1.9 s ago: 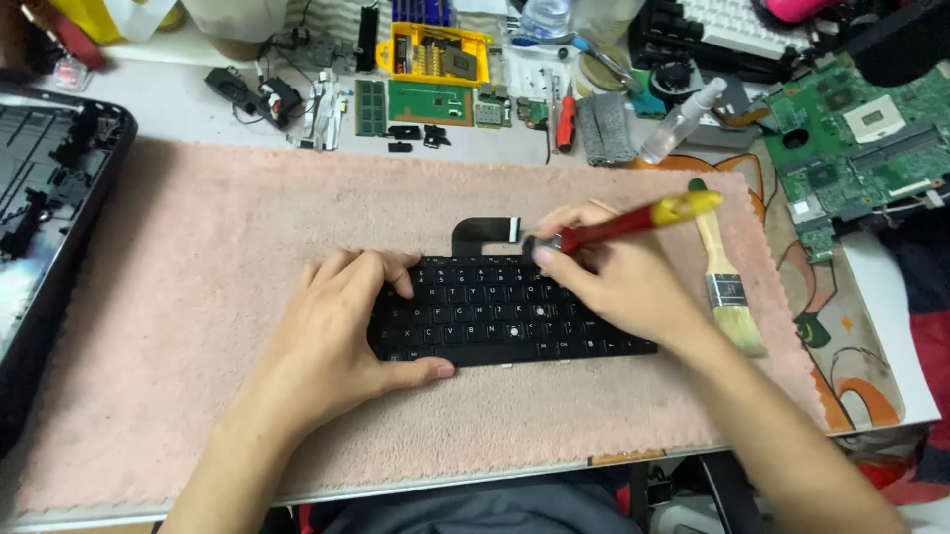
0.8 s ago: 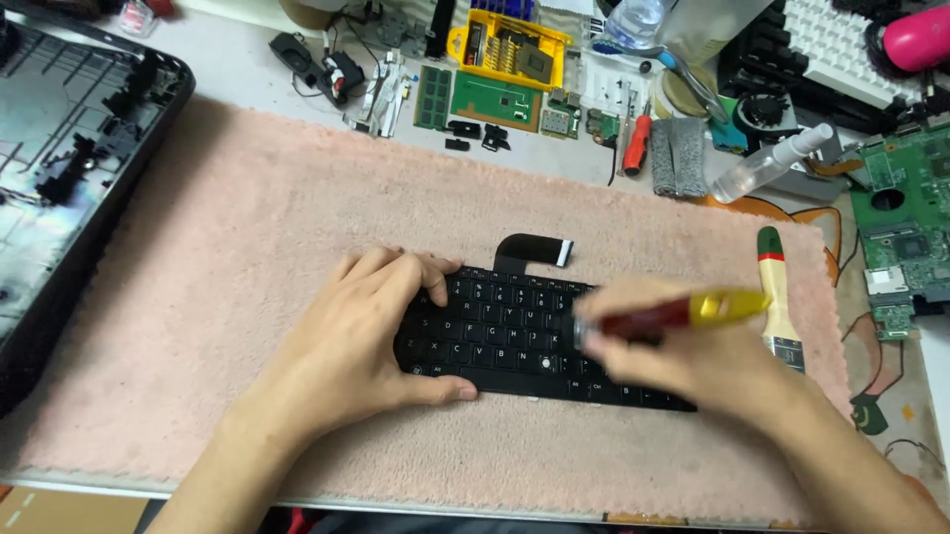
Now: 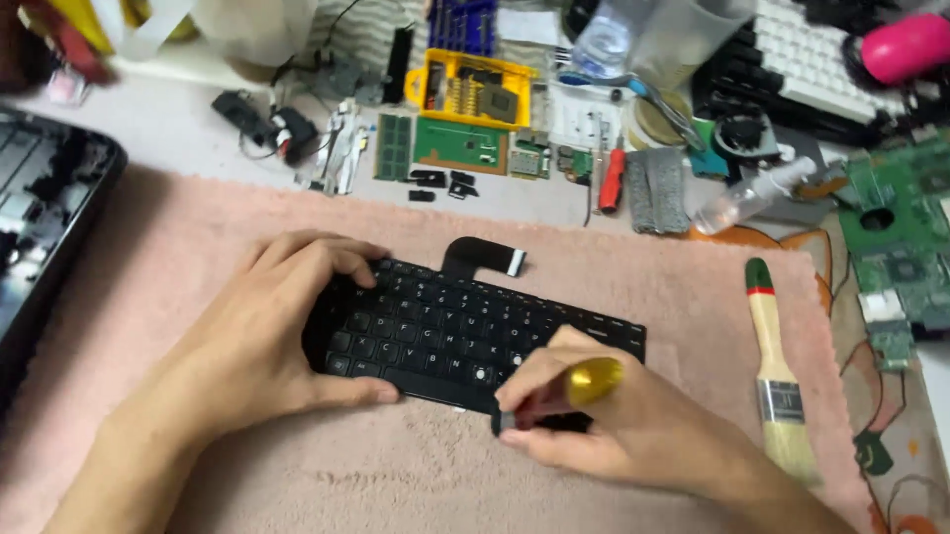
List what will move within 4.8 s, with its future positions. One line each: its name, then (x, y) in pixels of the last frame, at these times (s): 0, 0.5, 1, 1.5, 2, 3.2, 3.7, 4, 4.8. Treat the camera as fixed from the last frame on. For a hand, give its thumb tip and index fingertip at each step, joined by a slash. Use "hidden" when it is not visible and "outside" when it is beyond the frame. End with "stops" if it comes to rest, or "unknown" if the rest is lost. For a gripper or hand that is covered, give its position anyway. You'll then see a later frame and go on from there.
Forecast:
red and yellow handled brush: (561, 395) (599, 403) (576, 410) (603, 415) (592, 400) (596, 256) (603, 269) (598, 261) (562, 385)
black laptop keyboard: (472, 341) (456, 342) (454, 342) (452, 344) (436, 341) (432, 344) (430, 346) (435, 344) (441, 323)
left hand: (394, 405)/(364, 291) (398, 414)/(369, 286) (397, 409)/(368, 288) (397, 409)/(366, 286) (360, 410)/(342, 263) (328, 385)/(310, 230) (331, 387)/(313, 221) (336, 387)/(319, 222) (334, 388)/(317, 229)
right hand: (511, 448)/(502, 412) (516, 438)/(509, 413) (498, 443)/(499, 430) (514, 435)/(515, 426) (505, 434)/(508, 423) (517, 293)/(528, 281) (523, 312)/(531, 312) (512, 299)/(523, 295) (473, 413)/(488, 415)

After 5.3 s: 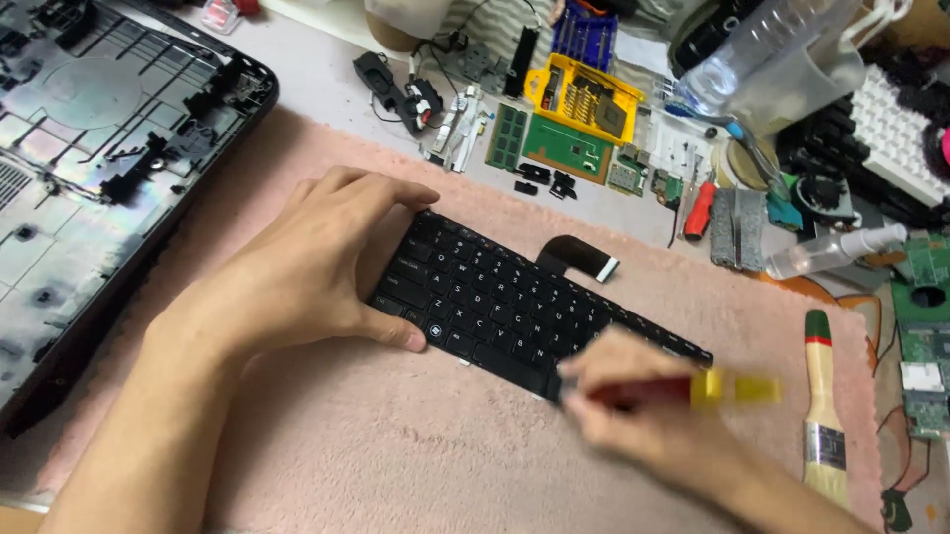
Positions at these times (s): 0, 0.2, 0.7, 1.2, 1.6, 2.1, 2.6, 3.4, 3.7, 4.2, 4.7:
red and yellow handled brush: (665, 392) (688, 267) (654, 285) (626, 303) (637, 284) (631, 279) (616, 286) (609, 254) (552, 377) (552, 347) (539, 362)
black laptop keyboard: (534, 316) (541, 325) (545, 331) (547, 326) (553, 329) (548, 334) (553, 340) (558, 342) (572, 343) stops
left hand: (418, 359)/(429, 206) (418, 355)/(431, 204) (416, 357)/(430, 209) (420, 356)/(431, 210) (421, 356)/(432, 211) (418, 359)/(429, 214) (421, 355)/(435, 217) (424, 354)/(441, 219) stops
right hand: (570, 404)/(586, 411) (602, 289)/(612, 279) (578, 299)/(587, 290) (557, 325)/(563, 335) (568, 311)/(573, 312) (565, 296)/(569, 295) (553, 314)/(556, 317) (552, 287)/(558, 302) (512, 413)/(527, 415) (506, 383)/(522, 386) (515, 412)/(520, 407)

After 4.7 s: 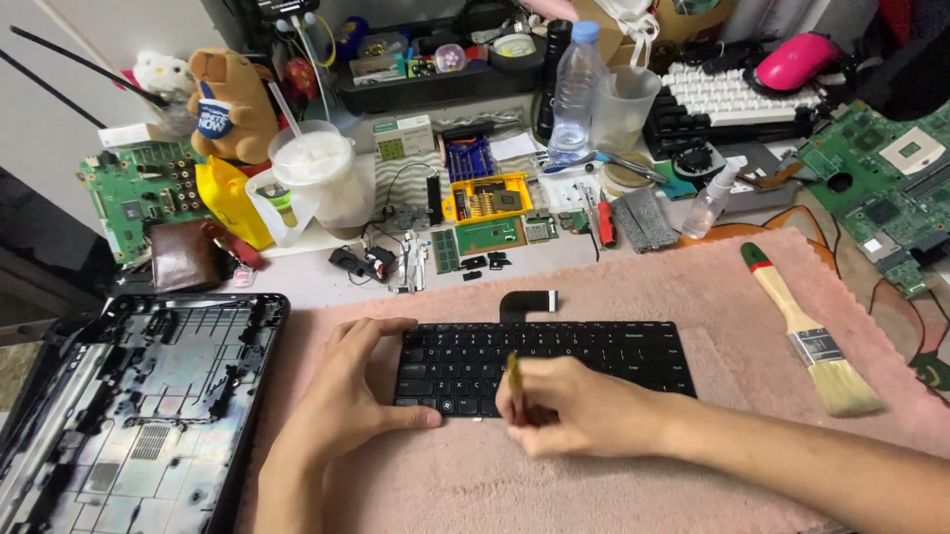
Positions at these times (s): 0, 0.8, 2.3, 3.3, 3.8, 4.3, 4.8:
red and yellow handled brush: (515, 392) (526, 287) (534, 339) (531, 378) (539, 398) (520, 396) (520, 383)
left hand: (437, 426)/(414, 329) (437, 430)/(406, 312) (440, 440)/(414, 316) (443, 435)/(416, 327) stops
right hand: (514, 437)/(518, 432) (502, 328)/(517, 330) (502, 396)/(502, 392) (505, 424)/(516, 428) (511, 442)/(517, 444) (493, 433)/(503, 433) (487, 425)/(496, 422)

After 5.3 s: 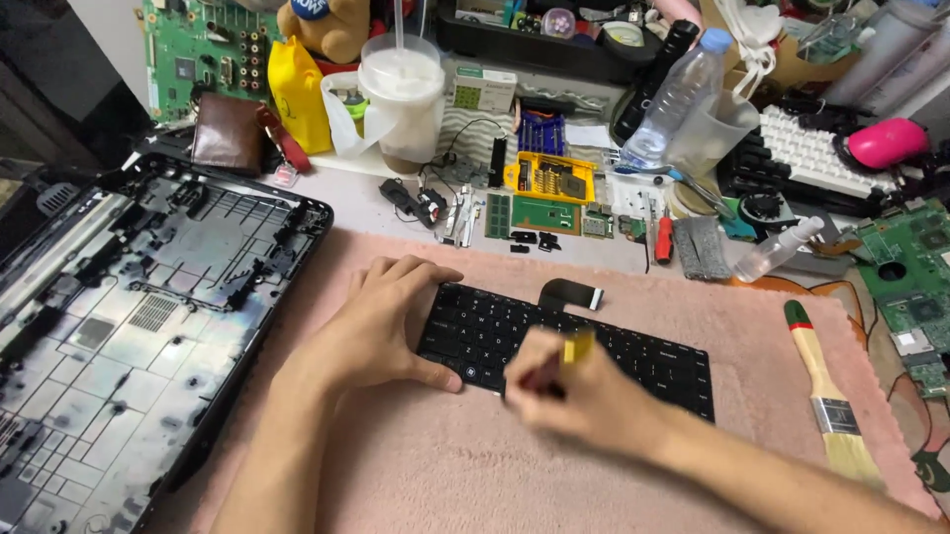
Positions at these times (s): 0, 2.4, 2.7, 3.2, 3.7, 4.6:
red and yellow handled brush: (555, 366) (555, 294) (554, 300) (548, 278) (547, 269) (547, 282)
left hand: (458, 396)/(459, 285) outside (466, 409)/(448, 345) (449, 404)/(433, 297) (450, 402)/(439, 295) (449, 403)/(433, 291)
right hand: (510, 395)/(519, 397) (515, 320)/(520, 329) (512, 335)/(520, 357) (512, 311)/(517, 317) (512, 305)/(519, 311) (509, 310)/(513, 318)

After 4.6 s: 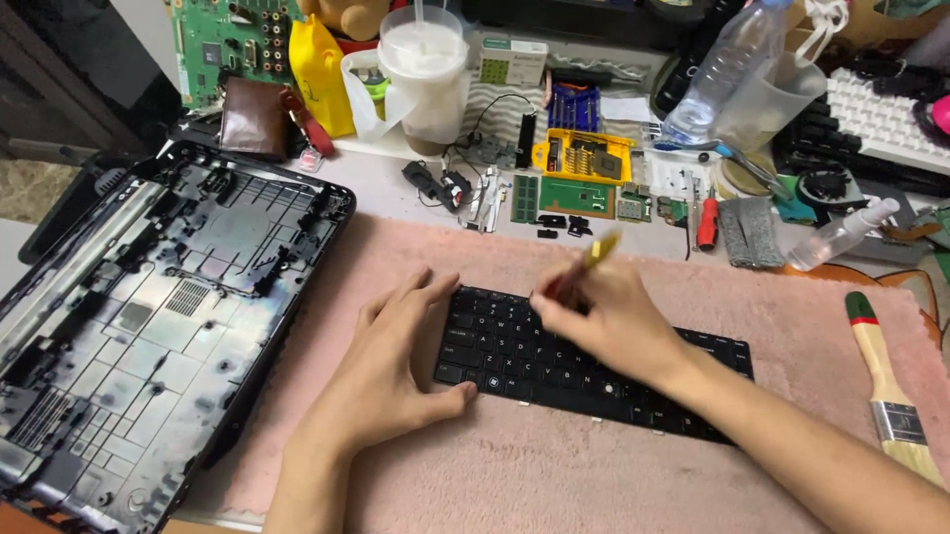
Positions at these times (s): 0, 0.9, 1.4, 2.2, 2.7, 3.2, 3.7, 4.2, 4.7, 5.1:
red and yellow handled brush: (576, 271) (580, 253) (574, 248) (572, 369) (564, 337) (555, 328) (542, 343) (537, 339) (544, 336) (544, 370)
right hand: (534, 301)/(538, 309) (531, 291)/(534, 290) (527, 290)/(528, 290) (514, 407)/(518, 405) (508, 375)/(510, 366) (500, 376)/(504, 368) (492, 377)/(498, 374) (490, 376)/(494, 372) (486, 384)/(495, 381) (493, 403)/(500, 402)

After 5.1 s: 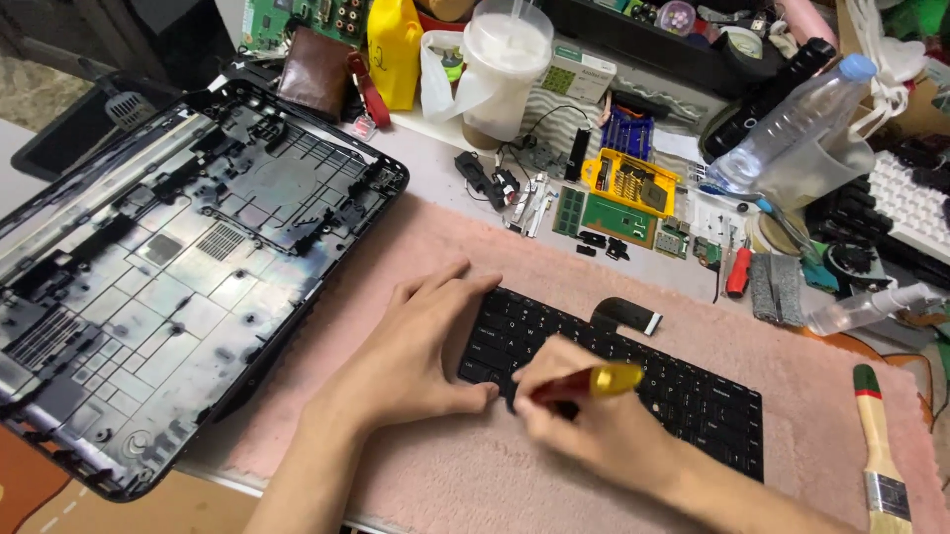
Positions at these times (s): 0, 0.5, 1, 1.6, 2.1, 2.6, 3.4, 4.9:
red and yellow handled brush: (576, 386) (568, 394) (560, 370) (652, 243) (623, 280) (609, 288) (615, 313) (609, 288)
right hand: (518, 408)/(525, 409) (509, 420)/(508, 415) (501, 408)/(506, 412) (577, 274)/(585, 239) (564, 302)/(568, 286) (550, 307)/(555, 305) (537, 351)/(541, 344) (533, 315)/(541, 293)

